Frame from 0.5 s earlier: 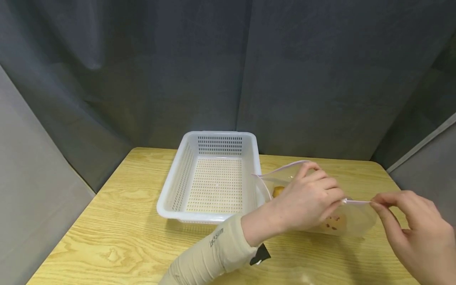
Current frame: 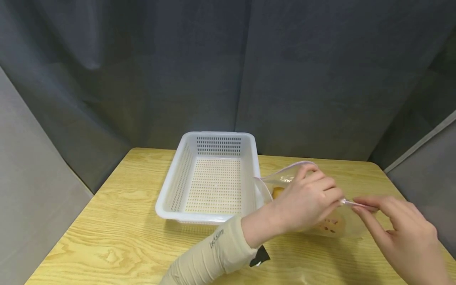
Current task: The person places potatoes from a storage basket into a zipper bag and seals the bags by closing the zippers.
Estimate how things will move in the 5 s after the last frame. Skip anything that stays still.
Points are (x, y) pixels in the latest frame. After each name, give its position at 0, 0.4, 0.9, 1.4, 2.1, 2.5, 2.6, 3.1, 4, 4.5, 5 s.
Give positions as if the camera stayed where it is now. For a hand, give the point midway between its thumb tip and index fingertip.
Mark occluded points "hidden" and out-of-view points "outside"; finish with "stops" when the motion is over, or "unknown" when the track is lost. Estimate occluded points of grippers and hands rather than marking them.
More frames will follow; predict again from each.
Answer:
left hand: (343, 198) (347, 201) (343, 198) (327, 195) (324, 192) (332, 196) (332, 196) (308, 188) (306, 186) stops
right hand: (358, 205) (359, 205) (370, 200) (375, 199) (375, 201) (382, 205) (382, 205) (388, 203) (388, 203) (390, 205) (393, 203)

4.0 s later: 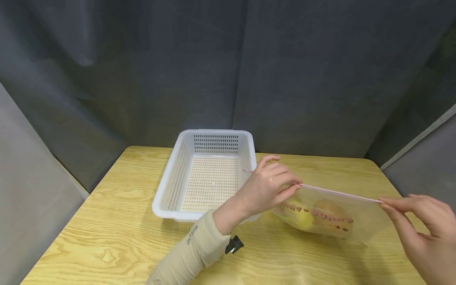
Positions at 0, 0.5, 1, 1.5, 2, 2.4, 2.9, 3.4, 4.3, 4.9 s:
clear zipper bag of potatoes: (320, 208) (320, 208) (321, 208) (322, 210) (322, 211) (324, 211) (327, 211) (326, 210) (331, 208) hidden
left hand: (304, 184) (302, 184) (304, 182) (310, 183) (307, 185) (308, 186) (294, 181) (283, 178) (274, 172) unknown
right hand: (386, 200) (388, 202) (390, 200) (365, 199) (364, 200) (368, 200) (377, 198) (383, 201) (394, 198) unknown

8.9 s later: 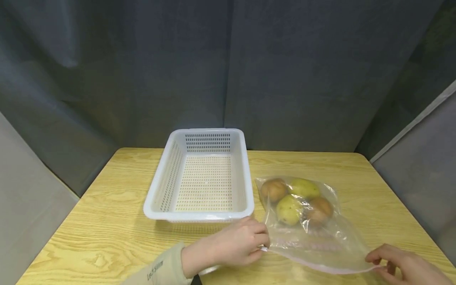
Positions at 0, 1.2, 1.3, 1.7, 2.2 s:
clear zipper bag of potatoes: (309, 224) (299, 201) (298, 198) (298, 191) hidden
left hand: (271, 247) (271, 216) (273, 211) (274, 207) unknown
right hand: (370, 263) (342, 223) (340, 217) (344, 212) unknown

